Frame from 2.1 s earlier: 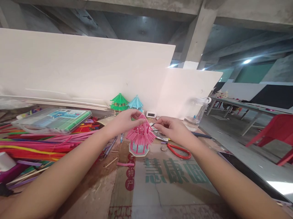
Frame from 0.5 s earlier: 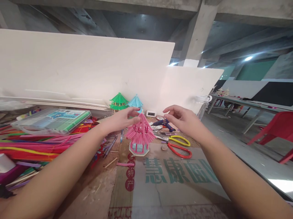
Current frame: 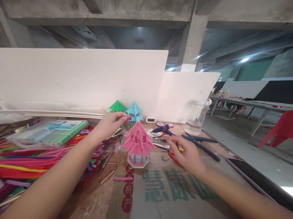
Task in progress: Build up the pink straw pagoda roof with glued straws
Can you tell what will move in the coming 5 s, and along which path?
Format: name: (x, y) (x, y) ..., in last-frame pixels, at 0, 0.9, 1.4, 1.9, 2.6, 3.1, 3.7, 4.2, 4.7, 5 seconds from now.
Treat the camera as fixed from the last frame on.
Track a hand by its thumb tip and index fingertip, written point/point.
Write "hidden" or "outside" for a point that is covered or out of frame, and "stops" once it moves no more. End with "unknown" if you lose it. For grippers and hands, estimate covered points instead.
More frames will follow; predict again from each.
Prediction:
left hand: (130, 117)/(129, 122) (141, 134)/(139, 127) (139, 133)/(143, 131) (142, 136)/(142, 130) (140, 138)/(142, 125) (141, 138)/(143, 128) (143, 139)/(146, 130) (146, 141)/(145, 131) (145, 140)/(146, 132) (141, 130)/(144, 122)
right hand: (168, 141)/(165, 144) (158, 159)/(156, 161) (158, 159)/(156, 161) (161, 151)/(159, 153) (146, 138)/(147, 140) (146, 136)/(150, 138) (146, 142)/(145, 141) (148, 143)/(150, 145) (147, 140)/(147, 138) (153, 130)/(152, 130)

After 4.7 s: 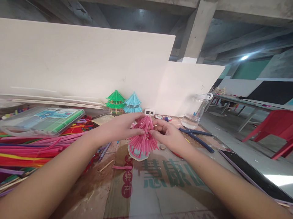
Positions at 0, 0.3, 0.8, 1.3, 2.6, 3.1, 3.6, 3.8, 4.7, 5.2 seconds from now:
pink straw pagoda: (142, 137) (140, 137) (140, 137) (139, 136) (138, 136) (139, 133) (140, 131) (140, 131) (142, 132) (142, 132)
red and yellow handled scissors: (179, 150) (179, 150) (179, 150) (179, 150) (171, 143) (189, 128) (192, 143) (189, 144) (180, 145) (180, 146)
left hand: (146, 131)/(146, 123) (142, 121)/(144, 113) (133, 109)/(129, 111) (139, 122)/(140, 114) (123, 151)/(130, 136) unknown
right hand: (148, 131)/(147, 129) (154, 120)/(153, 121) (154, 122)/(153, 125) (147, 129)/(151, 139) (175, 146)/(164, 137) (183, 132)/(178, 125) (183, 148)/(178, 146) (181, 149)/(174, 146) (172, 152)/(175, 150) (173, 151)/(171, 152)

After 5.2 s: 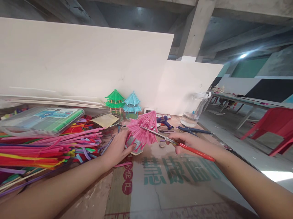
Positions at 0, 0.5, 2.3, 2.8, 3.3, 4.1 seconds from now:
pink straw pagoda: (142, 131) hidden (135, 135) (135, 135) (137, 140) (137, 134)
red and yellow handled scissors: (179, 144) (177, 145) (172, 144) (172, 143) stops
right hand: (172, 149)/(170, 150) (171, 150)/(165, 149) (171, 143)/(163, 136) (170, 142)/(164, 136) stops

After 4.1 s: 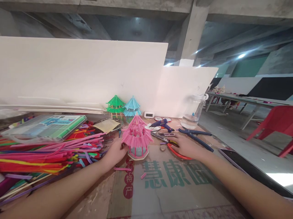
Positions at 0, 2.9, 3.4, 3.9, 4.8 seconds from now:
short pink straw piece: (123, 169) (131, 162) (136, 159) (116, 164) hidden
left hand: (128, 145)/(132, 144) (132, 163)/(127, 168) (125, 154)/(133, 159) (89, 138)/(92, 139) (144, 155)/(154, 158)
right hand: (169, 145)/(164, 140) (169, 146)/(164, 142) (169, 137)/(165, 135) (173, 140)/(171, 141) (180, 129)/(178, 129)

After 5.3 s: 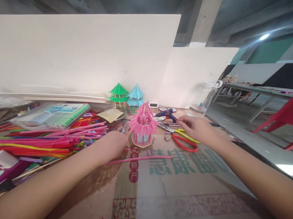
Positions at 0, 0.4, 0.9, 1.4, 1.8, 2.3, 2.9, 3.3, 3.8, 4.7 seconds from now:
short pink straw piece: hidden (142, 124) (152, 107) (152, 115) (152, 112) (148, 110) (152, 112) stops
left hand: (119, 145)/(120, 151) (138, 128)/(136, 132) (156, 100)/(151, 103) (154, 107)/(149, 115) (150, 100)/(146, 109) (146, 104)/(147, 104) (148, 108)/(149, 110) (152, 105)/(150, 112) stops
right hand: (179, 122)/(177, 125) (161, 123)/(159, 130) (152, 116)/(155, 130) (154, 119)/(155, 127) (157, 118)/(164, 129) (154, 118)/(161, 129) (154, 119)/(163, 128) (154, 120)/(161, 129) (154, 124)/(162, 133) (156, 117)/(166, 127)

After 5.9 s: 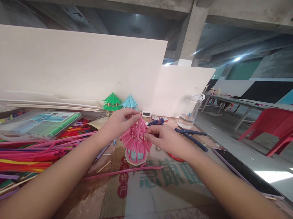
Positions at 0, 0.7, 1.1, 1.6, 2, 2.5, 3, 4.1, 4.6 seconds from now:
short pink straw piece: (143, 124) (148, 127) (147, 127) (144, 123) (143, 123) (145, 126) (145, 121) (148, 125) (147, 119)
left hand: (141, 114)/(140, 117) (146, 122)/(146, 125) (146, 121)/(146, 125) (140, 114)/(139, 119) (139, 114)/(138, 118) (144, 119)/(141, 123) (140, 114)/(139, 118) (146, 119)/(145, 123) (139, 111)/(139, 115)
right hand: (147, 135)/(151, 142) (145, 129)/(147, 136) (147, 129)/(148, 138) (149, 131)/(152, 141) (147, 136)/(154, 145) (147, 133)/(146, 137) (150, 129)/(156, 138) (149, 127)/(146, 132) (155, 126)/(158, 134)

